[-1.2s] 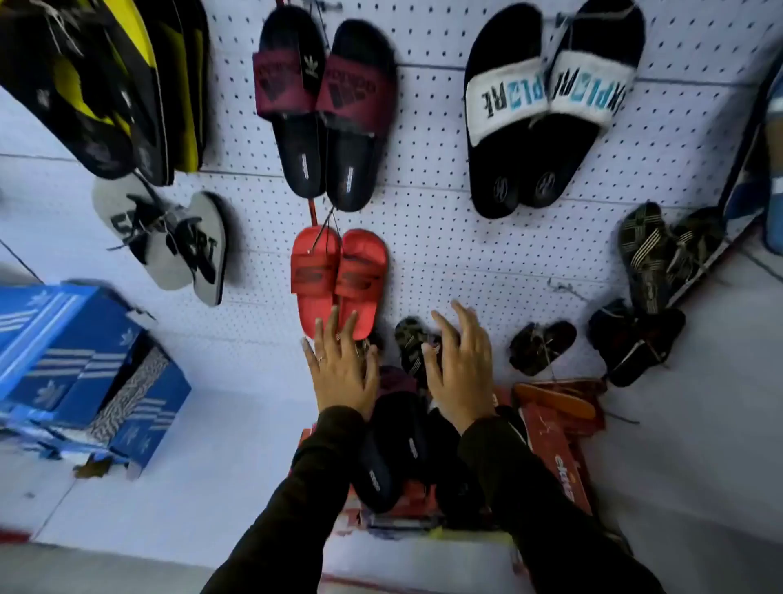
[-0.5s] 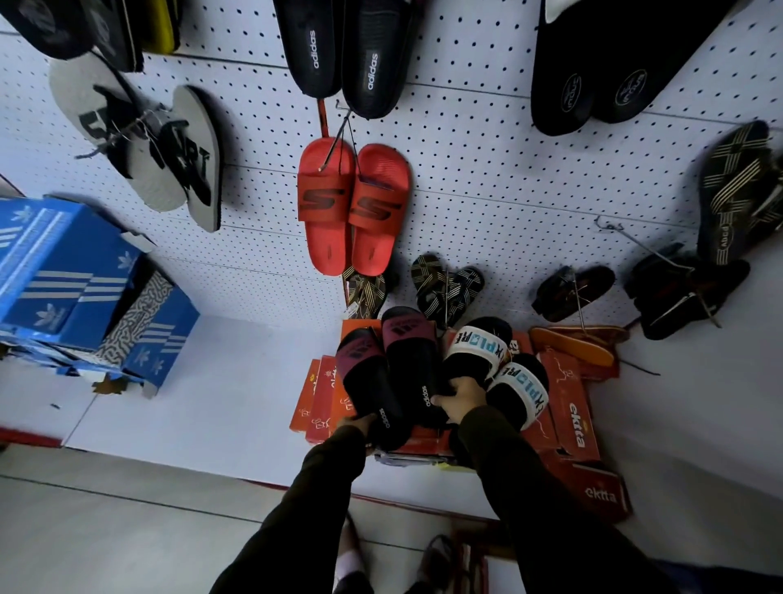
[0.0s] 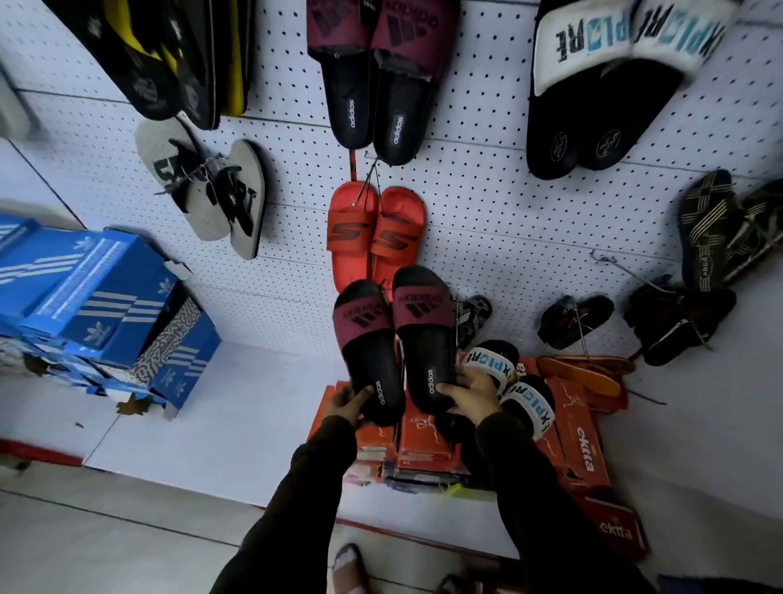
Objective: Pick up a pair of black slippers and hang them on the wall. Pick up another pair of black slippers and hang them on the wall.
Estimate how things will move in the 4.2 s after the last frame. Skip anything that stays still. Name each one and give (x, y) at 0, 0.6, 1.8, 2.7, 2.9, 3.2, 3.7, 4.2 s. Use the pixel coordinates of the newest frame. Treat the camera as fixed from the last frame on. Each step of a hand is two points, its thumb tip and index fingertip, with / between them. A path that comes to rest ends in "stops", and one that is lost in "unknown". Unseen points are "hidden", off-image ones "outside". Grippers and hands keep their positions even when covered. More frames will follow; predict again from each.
pair of black Adidas slides with maroon straps: (396, 345) (387, 180) (357, 75) (366, 60) stops
pair of black slides with white EXPLORE straps: (508, 394) (508, 394) (508, 394) (508, 394) (519, 393) (521, 393) (522, 394) (570, 283)
left hand: (372, 390)/(366, 385) (346, 245)/(343, 234) (318, 144)/(310, 133) (442, 385)/(434, 376) (467, 404)/(446, 391) (467, 407)/(449, 401) (466, 414)/(458, 413) (495, 324)/(491, 312)
right hand: (436, 390)/(442, 374) (434, 256)/(448, 232) (402, 166)/(422, 147) (506, 414)/(514, 401) (498, 453)/(506, 456) (502, 456)/(510, 445) (521, 445)/(521, 433) (573, 349)/(582, 326)

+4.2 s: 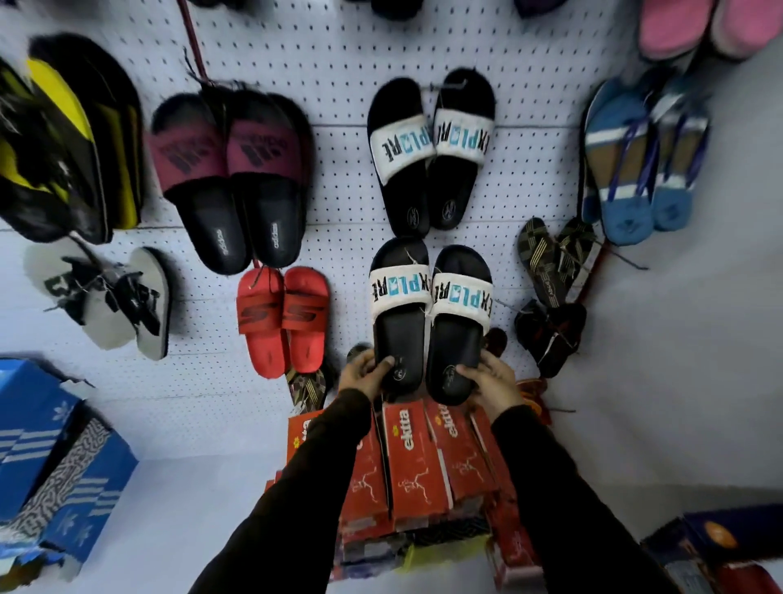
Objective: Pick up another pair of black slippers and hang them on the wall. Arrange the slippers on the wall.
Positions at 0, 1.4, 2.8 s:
pair of black slides with white EXPLORE straps: (431, 318) (441, 172) (441, 172)
left hand: (389, 367)/(386, 357) (407, 214)/(376, 195) (245, 193)/(226, 156)
right hand: (455, 373)/(462, 353) (487, 210)/(518, 184) (303, 190)/(310, 152)

